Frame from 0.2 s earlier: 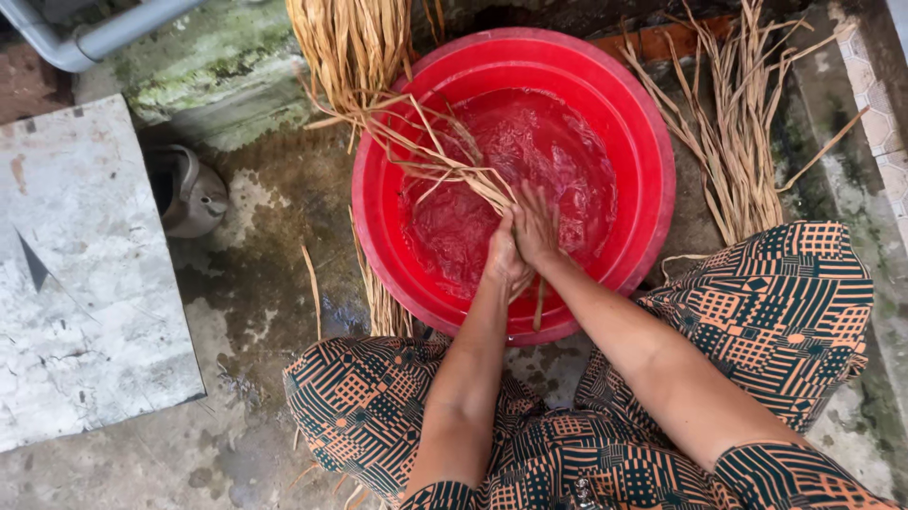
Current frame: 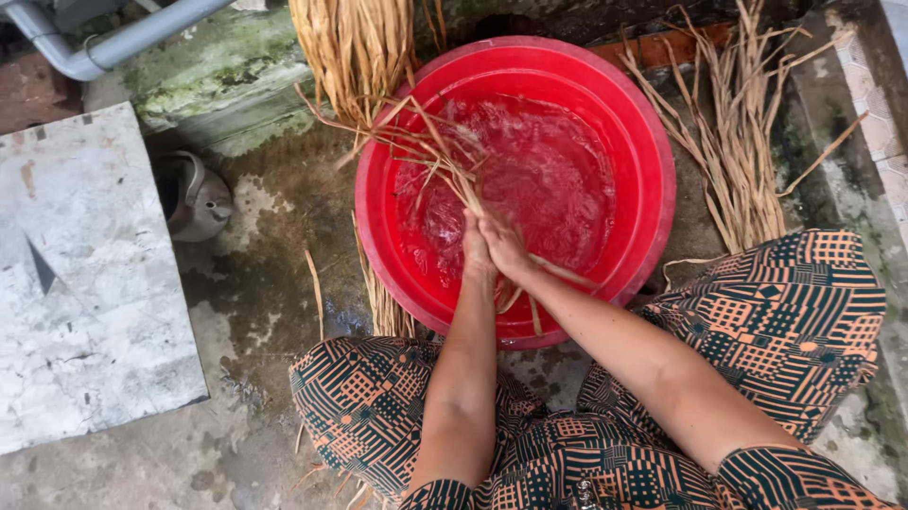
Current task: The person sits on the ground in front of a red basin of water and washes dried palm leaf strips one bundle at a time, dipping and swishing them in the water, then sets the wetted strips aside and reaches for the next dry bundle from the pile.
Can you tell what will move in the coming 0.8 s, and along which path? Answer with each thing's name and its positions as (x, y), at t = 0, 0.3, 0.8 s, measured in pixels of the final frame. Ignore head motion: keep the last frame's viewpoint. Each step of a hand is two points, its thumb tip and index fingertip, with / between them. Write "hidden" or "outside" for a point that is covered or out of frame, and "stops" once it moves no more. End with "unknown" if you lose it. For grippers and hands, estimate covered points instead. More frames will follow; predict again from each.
small bundle of dried palm leaf strips: (454, 173) (473, 178) (505, 188)
left hand: (466, 203)/(495, 193) (506, 199)/(517, 193) (562, 271)/(552, 259)
right hand: (476, 209)/(469, 191) (497, 208)/(498, 184) (510, 218)/(516, 211)

